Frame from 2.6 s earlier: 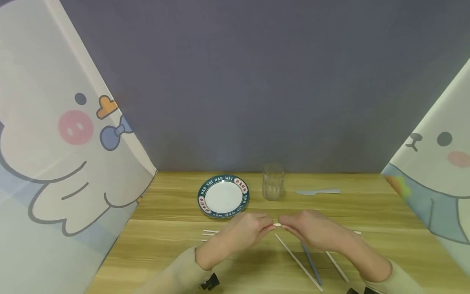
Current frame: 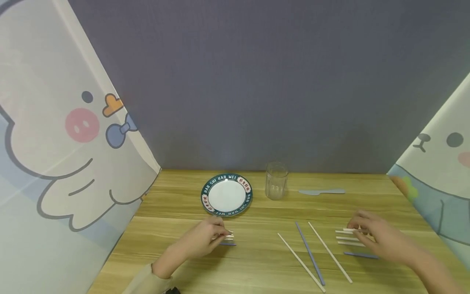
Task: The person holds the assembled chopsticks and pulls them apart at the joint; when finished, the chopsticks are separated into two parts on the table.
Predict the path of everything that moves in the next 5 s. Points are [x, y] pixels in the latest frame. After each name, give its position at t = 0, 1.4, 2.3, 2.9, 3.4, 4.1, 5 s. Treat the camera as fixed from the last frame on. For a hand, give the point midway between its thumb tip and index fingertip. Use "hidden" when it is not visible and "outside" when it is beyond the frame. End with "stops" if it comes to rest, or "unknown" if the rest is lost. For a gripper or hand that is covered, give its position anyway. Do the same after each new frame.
white chopstick half: [358, 231] [361, 256] stops
white chopstick half: [289, 247] [289, 247] [289, 247] [289, 250] [278, 239] [269, 219] [265, 221]
white chopstick half: [313, 277] [313, 277] [313, 277] [312, 278] [306, 245] [295, 223] [292, 224]
left hand: [226, 243] [226, 247] [284, 242] [291, 254] [284, 245] [282, 226] [279, 230]
right hand: [355, 237] [359, 264] [301, 258] [300, 271] [300, 251] [282, 226] [282, 231]

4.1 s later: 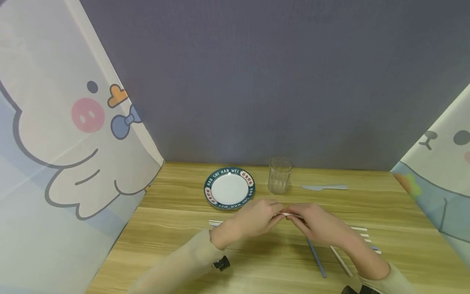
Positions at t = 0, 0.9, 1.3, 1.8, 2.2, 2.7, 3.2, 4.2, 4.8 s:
white chopstick half: [273, 213] [270, 216] [269, 214] [269, 212] [269, 212] [234, 214] [224, 232] [224, 238] [224, 238]
white chopstick half: [300, 217] [297, 218] [296, 216] [297, 214] [317, 211] [342, 208] [359, 226] [367, 251] [366, 253]
left hand: [285, 221] [283, 224] [284, 222] [284, 220] [279, 218] [241, 219] [229, 238] [225, 245] [227, 246]

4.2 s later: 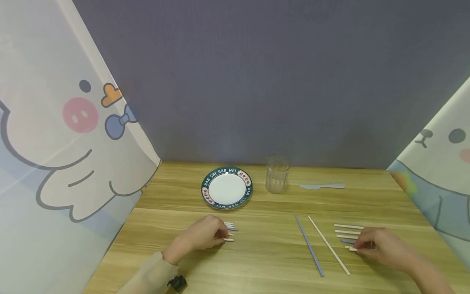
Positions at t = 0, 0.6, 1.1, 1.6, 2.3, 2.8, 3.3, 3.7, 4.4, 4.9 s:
blue chopstick half: [303, 230] [303, 230] [303, 230] [303, 230] [305, 236] [300, 241] [281, 229] [271, 230] [259, 230] [235, 234]
blue chopstick half: [316, 261] [316, 261] [316, 261] [316, 261] [317, 262] [318, 257] [307, 233] [297, 231] [306, 226] [333, 240]
left hand: [223, 246] [225, 246] [250, 237] [284, 236] [305, 240] [300, 244] [285, 235] [274, 235] [261, 236] [237, 240]
right hand: [362, 258] [361, 259] [349, 250] [329, 253] [314, 262] [314, 260] [301, 238] [290, 238] [302, 235] [329, 247]

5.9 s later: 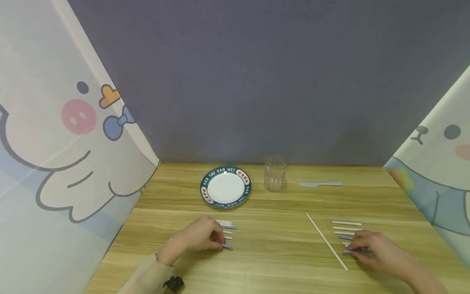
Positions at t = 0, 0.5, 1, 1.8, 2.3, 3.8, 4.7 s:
white chopstick half: [316, 228] [316, 228] [316, 228] [316, 228] [319, 232] [272, 212] [267, 218]
white chopstick half: [338, 256] [338, 256] [338, 256] [338, 256] [338, 258] [299, 214] [295, 219]
left hand: [220, 252] [219, 250] [232, 241] [300, 231] [323, 240] [284, 218] [280, 227]
right hand: [352, 261] [353, 262] [350, 257] [336, 254] [335, 256] [290, 223] [288, 229]

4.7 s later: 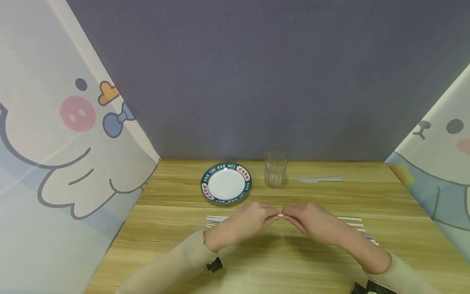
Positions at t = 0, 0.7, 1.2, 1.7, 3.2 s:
white chopstick half: [267, 215] [268, 215] [269, 217] [231, 200] [215, 244]
white chopstick half: [295, 217] [295, 218] [296, 218] [347, 199] [360, 256]
left hand: [280, 223] [281, 224] [282, 225] [241, 207] [218, 252]
right hand: [288, 226] [289, 227] [290, 227] [336, 203] [358, 264]

